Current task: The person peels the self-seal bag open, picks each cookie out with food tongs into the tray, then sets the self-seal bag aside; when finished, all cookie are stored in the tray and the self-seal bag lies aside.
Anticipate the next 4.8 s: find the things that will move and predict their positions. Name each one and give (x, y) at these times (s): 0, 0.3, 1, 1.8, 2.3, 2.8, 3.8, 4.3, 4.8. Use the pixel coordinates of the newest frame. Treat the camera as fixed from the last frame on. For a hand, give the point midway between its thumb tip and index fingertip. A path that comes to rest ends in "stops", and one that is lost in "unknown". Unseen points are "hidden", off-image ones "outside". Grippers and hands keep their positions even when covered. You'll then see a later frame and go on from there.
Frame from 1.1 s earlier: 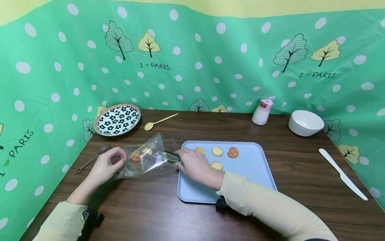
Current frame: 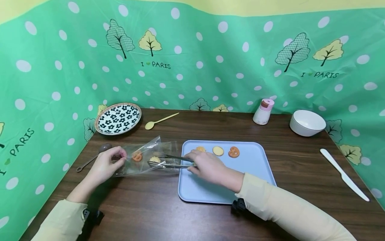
metal food tongs: (178, 162) (185, 159) (244, 166) (259, 169) (209, 158) (178, 157) (161, 159) (166, 160) (160, 158)
pale flower-shaped cookie: (155, 161) (161, 157) (217, 157) (234, 165) hidden hidden (234, 165) stops
right hand: (191, 164) (201, 162) (263, 172) (278, 177) (228, 163) (194, 158) (171, 160) (179, 162) (171, 159)

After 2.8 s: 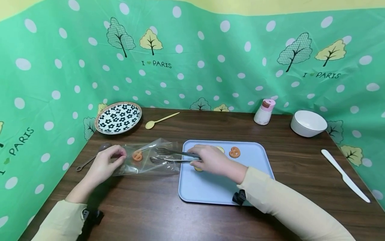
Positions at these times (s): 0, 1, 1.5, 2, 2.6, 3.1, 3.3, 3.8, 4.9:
metal food tongs: (179, 157) (161, 159) (167, 160) (160, 158) (164, 158) (170, 161) (171, 161) (173, 165) (179, 163)
brown pretzel-shaped cookie: (137, 156) (137, 154) (139, 155) (137, 155) (143, 156) (148, 160) (148, 159) (148, 168) (156, 164)
right hand: (194, 158) (172, 160) (179, 162) (172, 159) (177, 159) (185, 163) (185, 162) (188, 166) (196, 165)

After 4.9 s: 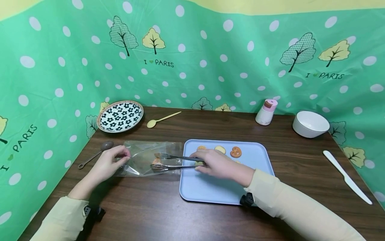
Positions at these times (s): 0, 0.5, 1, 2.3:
metal food tongs: (180, 162) (207, 160) (231, 182) (303, 166)
brown pretzel-shaped cookie: (157, 163) (181, 159) (201, 179) (203, 185)
left hand: (134, 158) (135, 158) (136, 158) (139, 165)
right hand: (198, 164) (226, 165) (249, 187) (322, 180)

